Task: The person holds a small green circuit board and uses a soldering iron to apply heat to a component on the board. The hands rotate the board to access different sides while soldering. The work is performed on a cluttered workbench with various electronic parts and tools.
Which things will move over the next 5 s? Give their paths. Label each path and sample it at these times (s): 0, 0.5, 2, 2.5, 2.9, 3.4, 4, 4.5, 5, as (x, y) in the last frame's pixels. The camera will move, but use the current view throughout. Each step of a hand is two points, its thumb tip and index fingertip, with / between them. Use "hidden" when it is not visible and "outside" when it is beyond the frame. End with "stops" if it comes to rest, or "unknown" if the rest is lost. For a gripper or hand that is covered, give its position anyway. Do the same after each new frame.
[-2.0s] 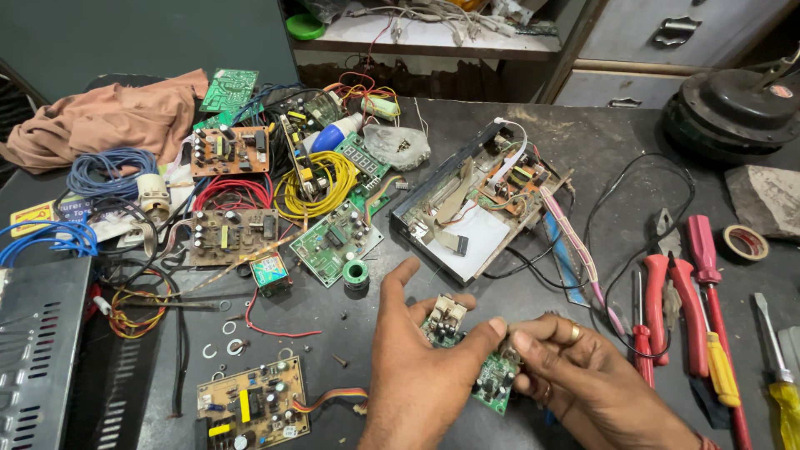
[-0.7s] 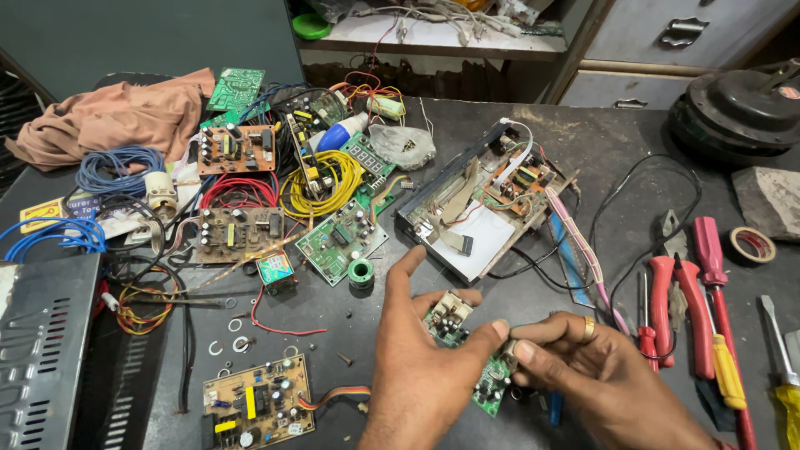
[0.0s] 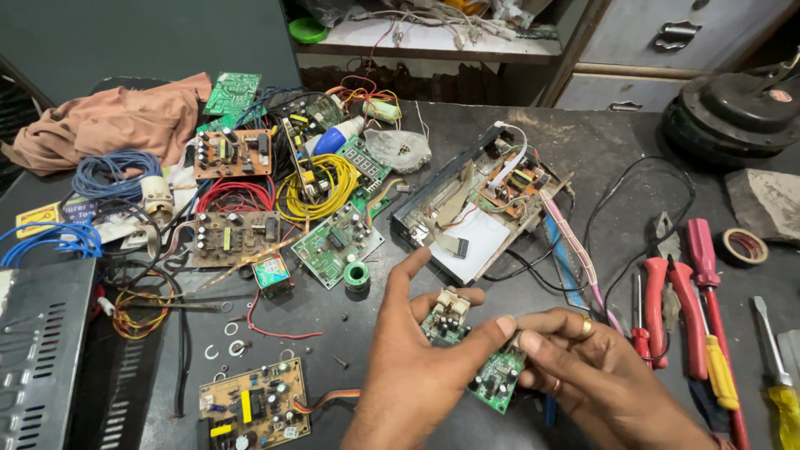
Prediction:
small green circuit board with metal connectors: (475, 351) (472, 343) (460, 316) (468, 310) (465, 311) (464, 311) (469, 319) stops
left hand: (505, 325)/(434, 246) (497, 313)/(439, 247) (502, 284)/(463, 270) (510, 285)/(466, 273) (514, 281)/(454, 272) (505, 296)/(458, 286) (490, 305)/(469, 290) (488, 303)/(463, 284) (491, 301)/(455, 278)
right hand: (533, 342)/(510, 333) (556, 326)/(537, 312) (547, 352)/(531, 333) (545, 364)/(530, 343) (541, 372)/(526, 344) (537, 371)/(527, 337) (539, 371)/(525, 349) (538, 379)/(521, 359) (531, 376)/(520, 349)

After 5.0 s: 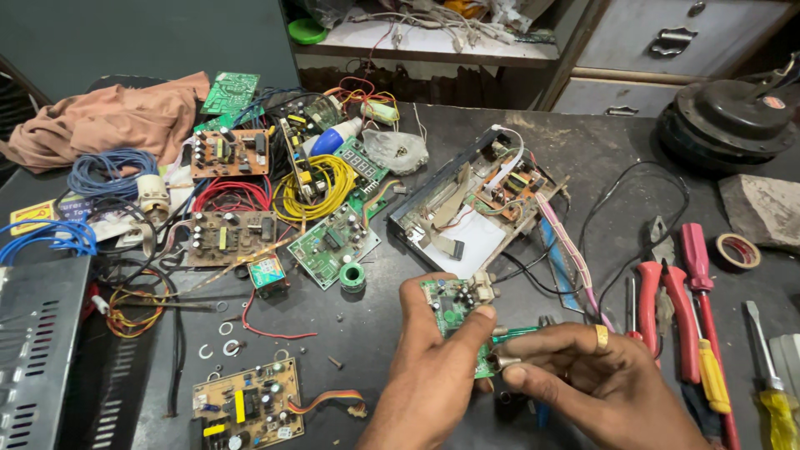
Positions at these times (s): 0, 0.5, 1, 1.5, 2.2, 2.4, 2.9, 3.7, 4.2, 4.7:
right hand: (526, 380)/(516, 354) (524, 376)/(513, 357) (529, 367)/(509, 355) (533, 361)/(511, 351) (525, 372)/(506, 356) (525, 371)/(507, 356) (519, 372)/(506, 361) (517, 368)/(508, 368) (515, 367)/(506, 378) (513, 362)/(508, 386)

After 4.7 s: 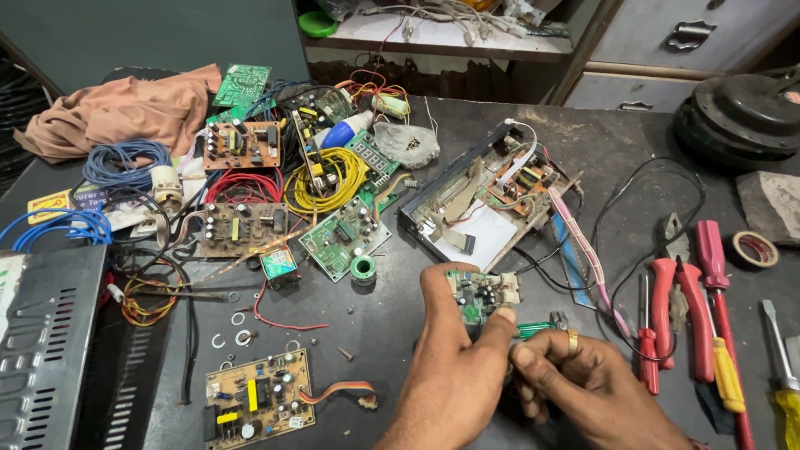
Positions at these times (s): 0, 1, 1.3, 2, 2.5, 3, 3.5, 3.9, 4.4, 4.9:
left hand: (507, 309)/(464, 270) (503, 303)/(463, 267) (495, 297)/(457, 262) (497, 293)/(464, 264) (498, 297)/(467, 267) (502, 302)/(465, 262) stops
right hand: (524, 358)/(519, 382) (541, 343)/(526, 350) (543, 351)/(515, 342) (540, 349)/(518, 353) (541, 349)/(521, 353) stops

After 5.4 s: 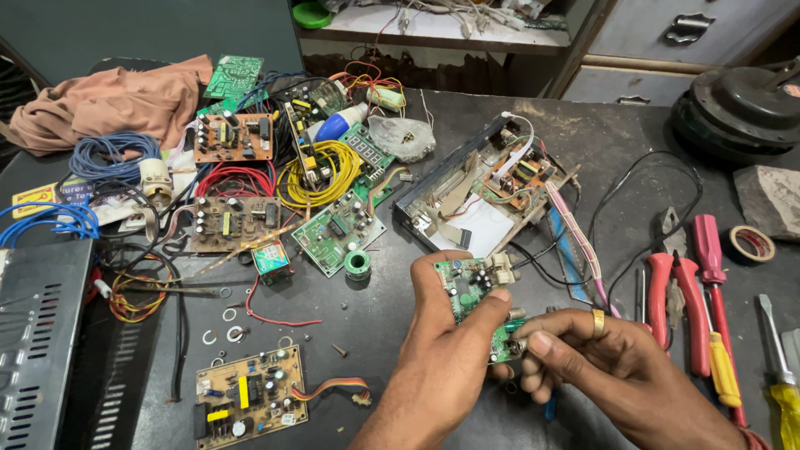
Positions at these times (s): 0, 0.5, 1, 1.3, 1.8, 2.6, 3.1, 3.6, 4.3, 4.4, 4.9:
small green circuit board with metal connectors: (476, 309) (476, 308) (472, 306) (472, 305) (471, 305) (476, 307) (480, 308) (471, 303) (471, 309) (471, 311) (461, 314)
left hand: (499, 295)/(464, 260) (496, 294)/(461, 257) (498, 287)/(456, 258) (498, 288)/(457, 261) (491, 294)/(457, 261) (497, 297)/(460, 266) (500, 299)/(463, 261) (493, 282)/(454, 255) (496, 298)/(470, 267) (500, 296)/(474, 260) (441, 255)/(471, 255)
right hand: (542, 345)/(523, 349) (539, 350)/(522, 347) (536, 356)/(517, 347) (531, 357)/(516, 352) (526, 355)/(512, 355) (523, 354)/(518, 369) (521, 350)/(516, 378) (528, 337)/(509, 349) (523, 363)/(508, 356) stops

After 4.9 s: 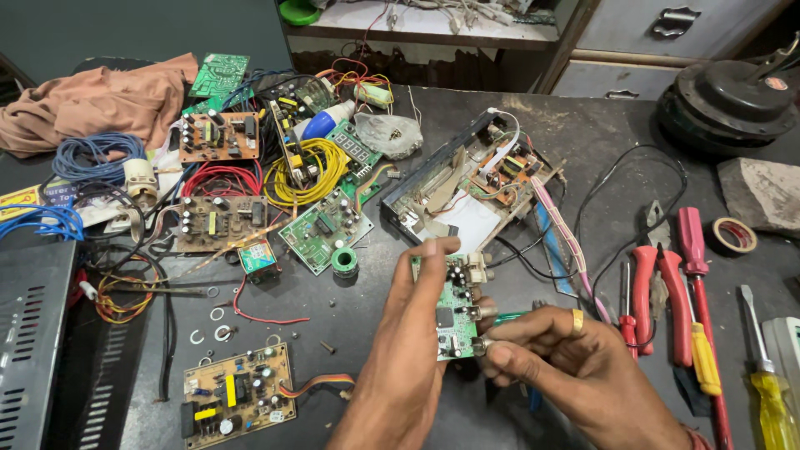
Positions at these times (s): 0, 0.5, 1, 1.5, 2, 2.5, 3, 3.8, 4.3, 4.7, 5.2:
small green circuit board with metal connectors: (450, 306) (450, 304) (457, 300) (466, 305) (469, 308) (460, 308) (463, 310) (476, 312) (459, 307) (448, 307) (455, 310)
left hand: (429, 248)/(460, 248) (409, 249)/(466, 253) (428, 245)/(476, 225) (417, 235)/(484, 252) (422, 237)/(490, 255) (408, 238)/(470, 257) (406, 240)/(474, 258) (425, 242)/(490, 268) (404, 242)/(473, 238) (394, 239)/(463, 238) (401, 245)/(467, 238)
right hand: (510, 356)/(502, 347) (511, 356)/(495, 335) (511, 350)/(494, 332) (512, 359)/(496, 349) (505, 361)/(491, 348) (510, 360)/(492, 342) (510, 349)/(497, 357) (510, 338)/(501, 369) (524, 326)/(508, 359) (515, 333)/(507, 328) (528, 315)/(523, 302)

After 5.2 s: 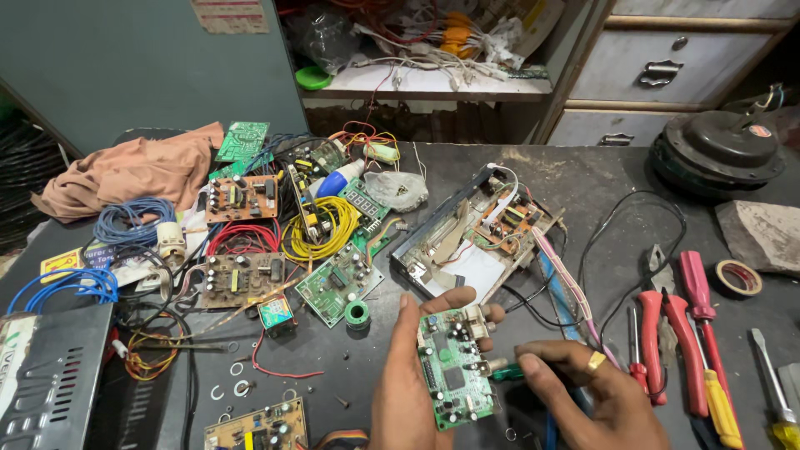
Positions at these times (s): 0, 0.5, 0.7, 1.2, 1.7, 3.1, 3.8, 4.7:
small green circuit board with metal connectors: (458, 366) (497, 382) (501, 379) (511, 376) (504, 391) (503, 387) (520, 364) (522, 323)
left hand: (405, 304)/(467, 295) (456, 330)/(500, 323) (465, 335)/(503, 327) (480, 334)/(509, 335) (456, 328)/(500, 318) (453, 309)/(507, 326) (492, 340)/(498, 323) (493, 333)/(466, 312)
right hand: (531, 368)/(525, 354) (508, 403)/(505, 375) (505, 410)/(504, 380) (508, 412)/(512, 387) (551, 363)/(564, 313) (549, 371)/(541, 344) (565, 353)/(562, 323) (555, 362)/(572, 321)

